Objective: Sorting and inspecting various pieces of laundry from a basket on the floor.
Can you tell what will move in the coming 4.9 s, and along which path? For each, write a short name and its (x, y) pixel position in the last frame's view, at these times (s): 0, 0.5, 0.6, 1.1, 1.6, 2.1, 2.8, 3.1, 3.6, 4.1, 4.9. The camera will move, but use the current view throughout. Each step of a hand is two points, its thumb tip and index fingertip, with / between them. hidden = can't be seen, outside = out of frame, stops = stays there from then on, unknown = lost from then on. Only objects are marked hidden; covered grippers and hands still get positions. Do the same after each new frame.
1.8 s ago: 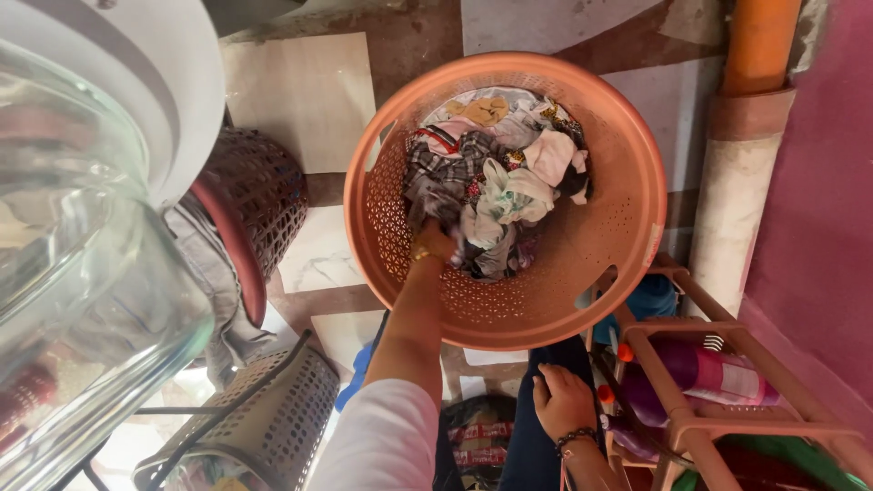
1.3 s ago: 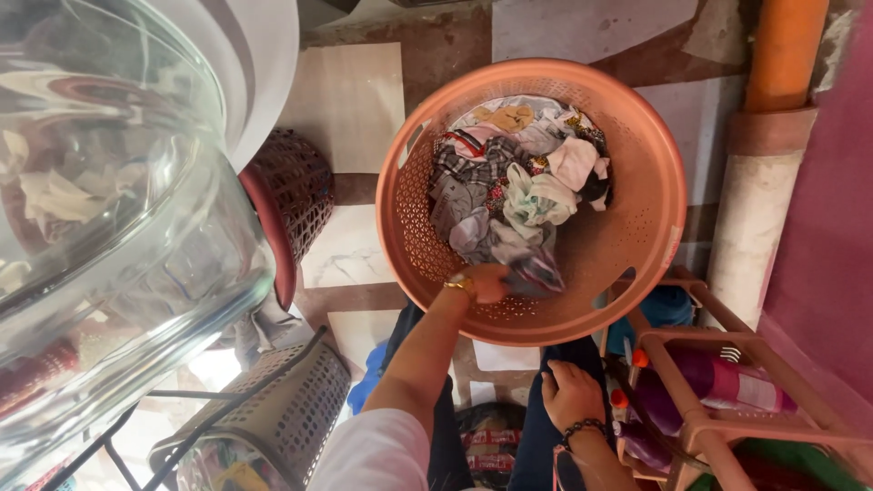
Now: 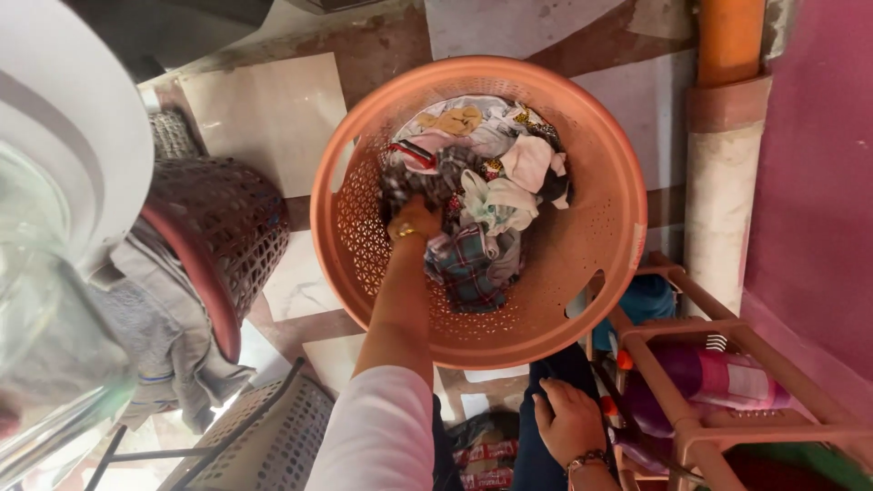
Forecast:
grey plaid boxer shorts with maroon waistband: (430, 177) (452, 264) (454, 277) outside outside outside outside outside outside outside outside
left hand: (441, 211)/(419, 200) (441, 306)/(434, 308) (436, 323)/(426, 324) outside outside outside outside outside outside outside outside
right hand: (537, 396)/(544, 381) (542, 392)/(544, 377) (550, 398)/(556, 380) (557, 381)/(567, 346) outside unknown

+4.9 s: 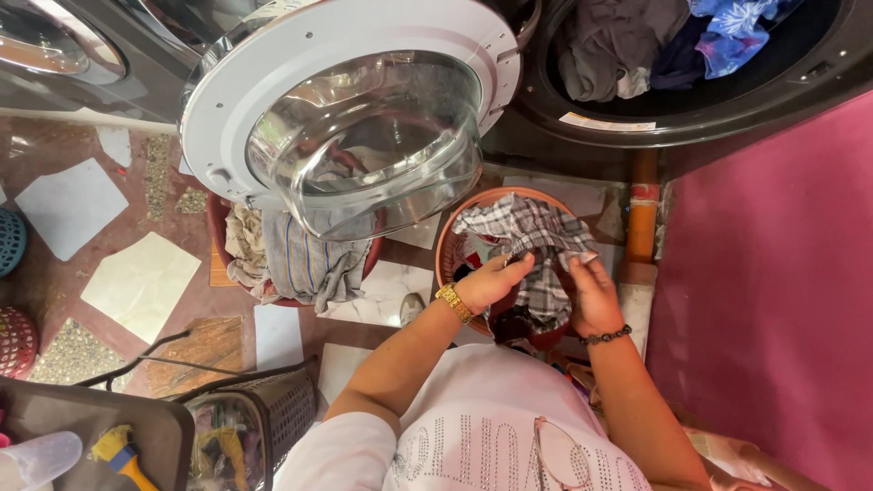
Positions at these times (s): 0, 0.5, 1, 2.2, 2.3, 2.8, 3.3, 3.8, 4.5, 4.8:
grey plaid boxer shorts with maroon waistband: (532, 252) (531, 249) (546, 255) (534, 244) (543, 248) (547, 281) (595, 287) (594, 259) (555, 268) (554, 270)
left hand: (528, 258)/(535, 268) (469, 208)/(484, 194) (438, 224)/(436, 199) (437, 232)/(436, 198) (439, 243)/(443, 212) (477, 229)/(478, 216) (555, 337)/(550, 312) (511, 252)/(501, 240) (482, 197)/(480, 194) (509, 223)/(510, 216)
right hand: (574, 260)/(573, 253) (631, 261)/(633, 231) (663, 258)/(679, 236) (643, 290)/(654, 267) (653, 284)/(666, 261) (645, 273)/(640, 266) (654, 266)/(635, 251) (726, 289)/(725, 263) (691, 279)/(679, 278) (653, 270)/(635, 267)

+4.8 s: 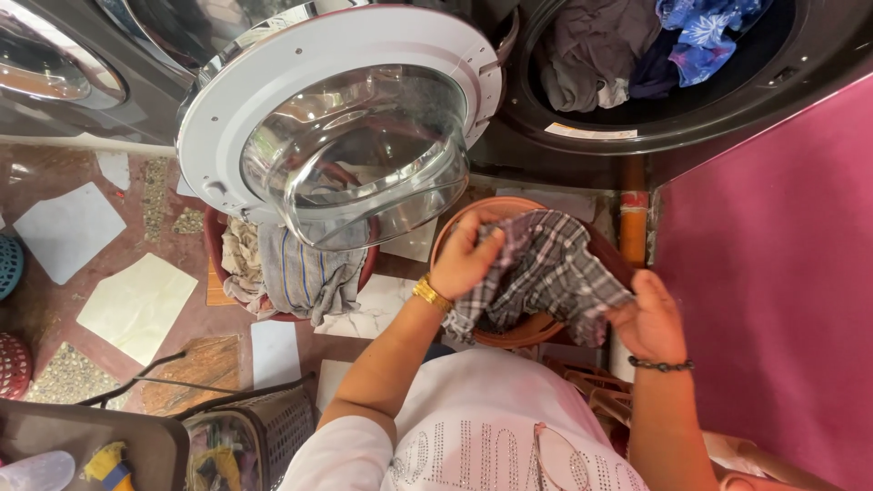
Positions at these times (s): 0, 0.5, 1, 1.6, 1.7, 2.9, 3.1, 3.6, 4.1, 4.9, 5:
grey plaid boxer shorts with maroon waistband: (543, 276) (528, 270) (533, 279) (538, 298) (537, 300) (499, 298) (509, 277) (557, 266) (590, 225) (591, 296) (606, 317)
left hand: (495, 231)/(496, 224) (511, 262)/(513, 236) (514, 279)/(526, 256) (501, 298)/(508, 260) (491, 289)/(497, 257) (510, 342)/(502, 296) (512, 311)/(515, 295) (576, 281)/(585, 247) (549, 240)/(549, 204) (519, 259)/(522, 244) (501, 275)/(504, 265)
right hand: (641, 271)/(623, 268) (539, 303)/(551, 269) (532, 314)/(587, 244) (559, 307)/(557, 299) (572, 307)/(573, 296) (500, 341)/(516, 295) (505, 326)/(539, 274) (553, 289)/(570, 260) (624, 215)/(596, 204) (602, 302)/(596, 296) (608, 303)/(599, 292)

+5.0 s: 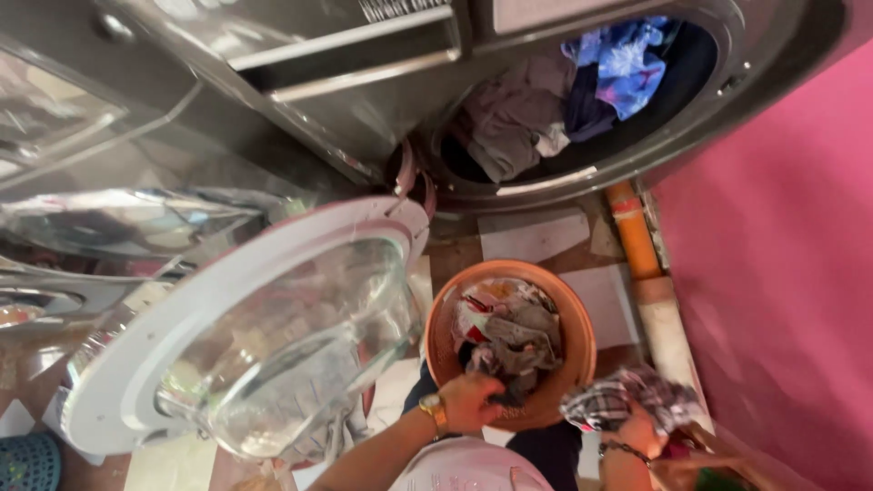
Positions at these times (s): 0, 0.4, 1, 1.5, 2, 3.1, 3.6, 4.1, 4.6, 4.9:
red and black patterned boxer briefs: (473, 315) (473, 315) (473, 315) (473, 315) (473, 315) (469, 319) (478, 341) (483, 414) (468, 454) (476, 442)
left hand: (499, 411)/(500, 393) (472, 402)/(473, 390) (494, 390)/(492, 379) (506, 401)/(506, 398) (466, 409)/(465, 412) (479, 365)/(474, 363) (482, 381)/(484, 391) outside (405, 468)/(394, 450) (409, 445)/(409, 435)
right hand: (627, 385)/(614, 368) (541, 189)/(529, 167) (560, 309)/(557, 303) (549, 409)/(554, 395) (555, 459)/(560, 440) (547, 445)/(546, 428) (547, 463)/(546, 434) (511, 445)/(520, 397) (545, 414)/(542, 403) (563, 426)/(566, 416)

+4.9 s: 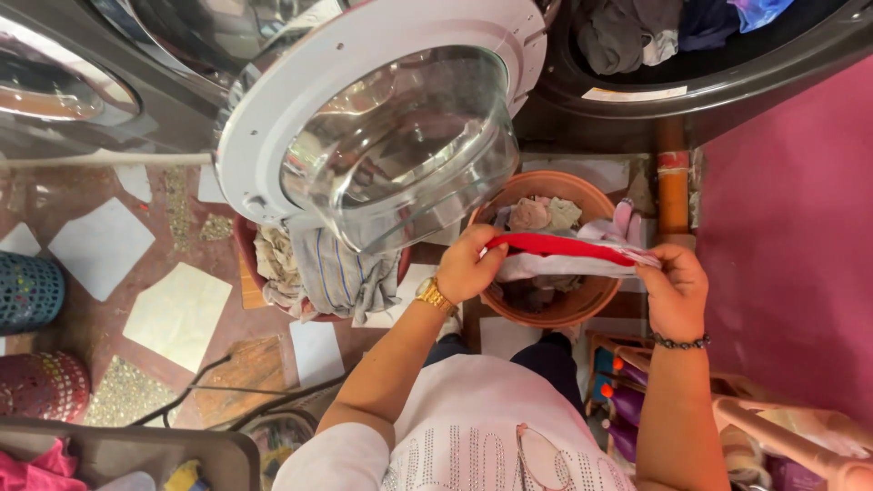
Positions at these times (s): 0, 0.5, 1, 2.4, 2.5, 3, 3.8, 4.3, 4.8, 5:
red and black patterned boxer briefs: (566, 255) (551, 260) (589, 238) (596, 257) (609, 255) (599, 253) (642, 214) (607, 216) (637, 214) (634, 226)
left hand: (501, 247)/(500, 241) (588, 254)/(596, 251) (551, 246)/(546, 227) (545, 239)/(567, 241) (565, 252)/(578, 247) (536, 230)/(561, 234) (580, 296)/(568, 293) (539, 254)/(539, 248) (618, 279)/(614, 275) (612, 291)/(625, 284)
right hand: (643, 265)/(651, 254) (566, 274)/(572, 252) (626, 230)/(595, 221) (621, 253)/(598, 240) (627, 254)/(615, 237) (651, 234)/(624, 228) (682, 177)/(649, 165) (644, 248)/(651, 229) (622, 220)/(654, 188) (658, 207)/(627, 209)

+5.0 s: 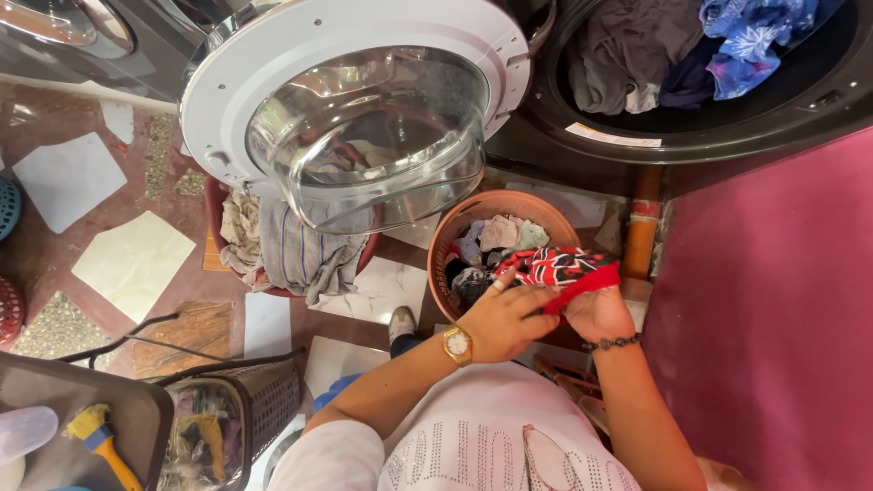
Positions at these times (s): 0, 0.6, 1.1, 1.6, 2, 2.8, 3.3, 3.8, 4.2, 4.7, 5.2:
red and black patterned boxer briefs: (562, 273) (579, 286) (557, 290) (566, 286) (571, 290) (538, 281) (522, 256) (577, 275) (573, 278) (531, 290) (542, 292)
left hand: (533, 329)/(546, 325) (539, 306)/(541, 285) (514, 264)/(511, 263) (490, 279)/(490, 275) (523, 300)/(528, 305) (512, 249)/(540, 242) (490, 207)/(520, 203) (539, 313)/(540, 292) (498, 270)/(495, 263) (518, 331)/(511, 327) (539, 313)/(546, 311)
right hand: (598, 261)/(572, 257) (638, 291)/(600, 252) (605, 270)/(574, 254) (636, 273)/(610, 261) (636, 284)/(596, 255) (586, 293)/(562, 266) (571, 301)/(569, 300) (636, 269)/(588, 247) (645, 284)/(640, 276) (595, 306)/(587, 299) (592, 327)/(578, 308)

